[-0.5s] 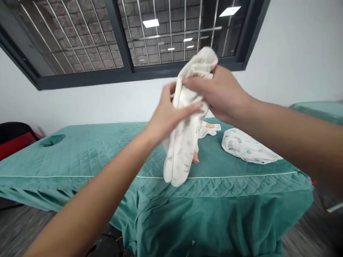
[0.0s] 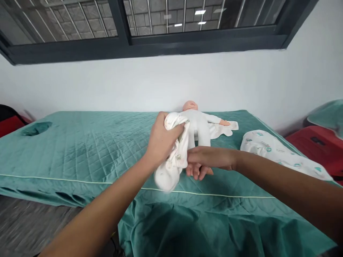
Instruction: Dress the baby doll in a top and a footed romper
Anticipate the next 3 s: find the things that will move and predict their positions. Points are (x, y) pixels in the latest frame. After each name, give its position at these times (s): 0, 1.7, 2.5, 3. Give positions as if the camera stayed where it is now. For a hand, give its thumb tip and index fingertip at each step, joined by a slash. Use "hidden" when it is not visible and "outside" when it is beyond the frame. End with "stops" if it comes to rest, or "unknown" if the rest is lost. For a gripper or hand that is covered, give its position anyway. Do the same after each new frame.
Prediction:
cream printed baby pants: (174, 151) (173, 159) (189, 150) (220, 153)
cream baby top: (220, 129) (220, 129) (199, 129) (224, 152)
baby doll: (196, 125) (137, 121) (139, 126) (139, 126)
left hand: (181, 124)/(174, 121) (131, 124)/(133, 129) (189, 144)/(190, 140) (209, 136)/(219, 122)

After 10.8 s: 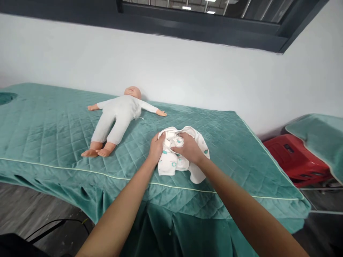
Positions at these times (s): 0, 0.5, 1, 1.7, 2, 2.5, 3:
white baby top with teal print: (183, 155) (184, 154) (184, 154) (183, 153) (187, 137) (194, 144) (182, 151)
white footed romper with teal print: (176, 142) (249, 126) (252, 144) (254, 161) stops
left hand: (166, 132)/(168, 135) (158, 130)/(161, 133) (163, 133)/(161, 132) (172, 128)/(172, 128) (165, 108)/(170, 107) (161, 110)/(159, 110) (175, 143)/(177, 139)
right hand: (173, 147)/(178, 136) (243, 128)/(245, 126) unknown

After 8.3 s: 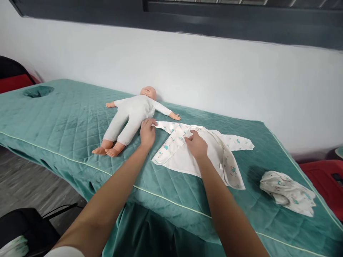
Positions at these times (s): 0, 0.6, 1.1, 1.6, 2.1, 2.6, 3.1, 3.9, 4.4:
white baby top with teal print: (194, 150) (193, 150) (198, 151) (197, 152) (194, 151) (195, 151) (198, 153) (201, 154) (201, 154)
left hand: (152, 128)/(157, 126) (155, 132)/(162, 130) (169, 158)/(171, 149) (163, 154)/(165, 153) (152, 151)/(153, 144) (165, 155)/(171, 148) (167, 154)/(171, 150) stops
right hand: (186, 137)/(189, 132) (185, 138)/(187, 134) (191, 137)/(189, 132) (190, 135)/(186, 131) (178, 137)/(176, 125) (182, 138)/(187, 130) (218, 142)/(219, 138) unknown

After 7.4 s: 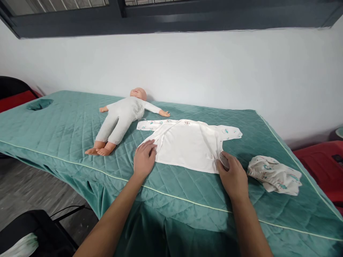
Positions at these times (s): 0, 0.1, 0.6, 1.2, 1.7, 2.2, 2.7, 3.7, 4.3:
right hand: (218, 160)/(219, 152) (221, 159)/(221, 154) (235, 159)/(241, 153) (229, 161)/(228, 154) (205, 136)/(211, 128) (215, 133)/(212, 128) (211, 133)/(210, 125) (164, 132)/(169, 123) (182, 133)/(188, 127)

